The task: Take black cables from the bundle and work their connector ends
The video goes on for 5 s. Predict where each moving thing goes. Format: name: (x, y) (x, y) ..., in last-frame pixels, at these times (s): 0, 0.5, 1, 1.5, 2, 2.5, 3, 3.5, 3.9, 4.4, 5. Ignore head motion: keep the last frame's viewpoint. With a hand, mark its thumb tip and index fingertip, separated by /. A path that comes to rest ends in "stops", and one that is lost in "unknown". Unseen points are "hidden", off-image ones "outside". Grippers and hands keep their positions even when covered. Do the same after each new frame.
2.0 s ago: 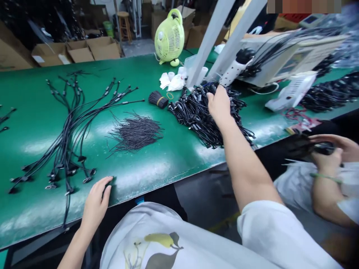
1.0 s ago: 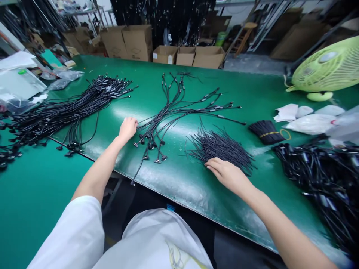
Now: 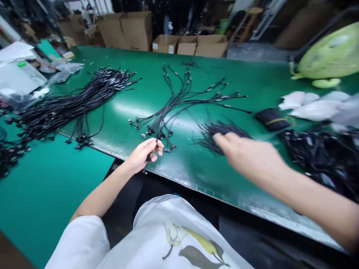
black cable with connectors: (159, 133) (267, 171) (313, 161) (252, 180) (222, 134) (233, 139) (246, 182) (237, 177) (258, 194) (261, 201) (232, 227)
left hand: (160, 141)/(163, 147) (213, 162)/(213, 165) (191, 140)/(184, 146) (246, 186)/(243, 188) (200, 138)/(211, 137) (229, 148)/(229, 140) (243, 190)/(236, 198) (231, 183)/(224, 187) (247, 205)/(232, 209) (251, 199)/(236, 206) (239, 239)/(222, 231)
right hand: (229, 148)/(218, 144) (293, 177)/(283, 174) outside (262, 182)/(264, 184) (305, 190)/(288, 180) (284, 189)/(278, 184) (252, 193)/(249, 184) (267, 175)/(245, 170) (313, 192)/(258, 173) (347, 188)/(276, 180) (233, 237)/(236, 241)

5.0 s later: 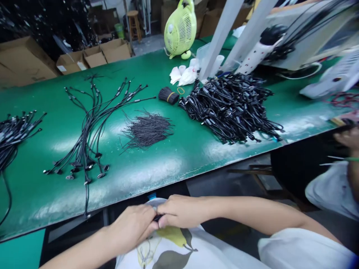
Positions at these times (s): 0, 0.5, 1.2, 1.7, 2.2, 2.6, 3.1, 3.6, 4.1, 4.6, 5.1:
black cable with connectors: (157, 217) (144, 174) (154, 167) (161, 171) (157, 169) (146, 167) (139, 179) (146, 183) (149, 177) (146, 175) (173, 145)
thin black twist tie: hidden (154, 152) (159, 174) hidden hidden hidden hidden hidden hidden hidden hidden
left hand: (159, 228)/(152, 229) (139, 180)/(142, 190) (150, 170)/(155, 168) (152, 183)/(154, 181) (153, 181)/(152, 171) (139, 168)/(145, 166) (149, 184)/(152, 190) (143, 186)/(150, 181) (152, 192)/(153, 192) (150, 178)/(153, 174) (151, 176)/(148, 164)
right hand: (158, 228)/(164, 227) (156, 153)/(154, 152) (163, 166)/(162, 169) (151, 193)/(149, 187) (154, 179)/(155, 170) (142, 175)/(144, 181) (150, 179)/(153, 183) (147, 183)/(150, 190) (148, 179)/(154, 187) (148, 175)/(160, 188) (183, 150)/(178, 142)

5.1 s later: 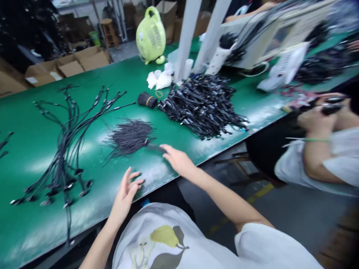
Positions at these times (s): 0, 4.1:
black cable with connectors: (65, 187) (150, 199)
left hand: (136, 184)/(134, 171) (138, 210)/(144, 211)
right hand: (166, 152)/(160, 145) (155, 194)/(160, 182)

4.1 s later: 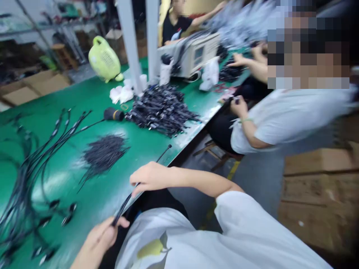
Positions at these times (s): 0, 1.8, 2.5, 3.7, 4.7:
black cable with connectors: (126, 203) (102, 203) (115, 198) (133, 228) (102, 186)
left hand: (116, 219)/(125, 220) (100, 204)/(104, 228) (117, 207)/(126, 212) (129, 230)/(127, 238) (99, 195)/(105, 202)
right hand: (131, 198)/(136, 185) (105, 204)/(108, 196) (111, 177)/(106, 191) (134, 231)/(140, 226) (114, 151)/(115, 151)

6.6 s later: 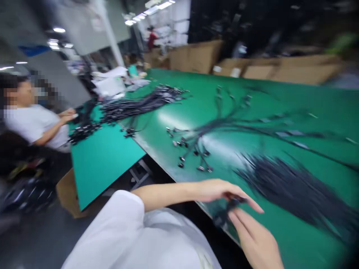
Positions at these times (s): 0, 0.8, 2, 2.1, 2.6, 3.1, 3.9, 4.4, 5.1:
black cable with connectors: (229, 207) (274, 218) (290, 232) (286, 231) hidden hidden hidden hidden hidden
black cable with connectors: hidden hidden hidden hidden hidden (217, 111) (214, 96) (273, 189) (281, 209)
left hand: (236, 189)/(238, 193) (281, 225)/(281, 218) (303, 230)/(321, 244) (295, 227)/(318, 239) (205, 144)/(206, 136) (196, 118)/(198, 118) (172, 122)/(172, 125) (237, 189)/(242, 198) (278, 219)/(271, 223)
right hand: (229, 208)/(218, 210) (277, 223)/(264, 231) (272, 229)/(273, 220) (277, 232)/(280, 226) unknown

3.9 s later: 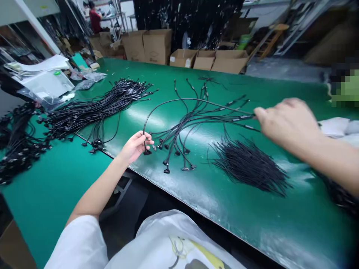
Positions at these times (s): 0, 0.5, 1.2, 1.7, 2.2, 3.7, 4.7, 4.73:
black cable with connectors: (188, 99) (260, 194) (271, 214) (279, 219) (273, 239) (239, 192) hidden hidden
left hand: (148, 135)/(149, 137) (235, 207)/(237, 211) (274, 228)/(265, 229) (272, 217)/(256, 225) (275, 256)/(258, 260) (252, 198)/(244, 199) (245, 246)/(231, 247) (242, 243)/(230, 243)
right hand: (258, 115)/(256, 127) (273, 190)/(281, 185) (284, 238)/(282, 234) (309, 215)/(279, 203) (319, 226)/(267, 212) (251, 214)/(240, 208) (247, 244)/(245, 239) (246, 241)/(244, 236)

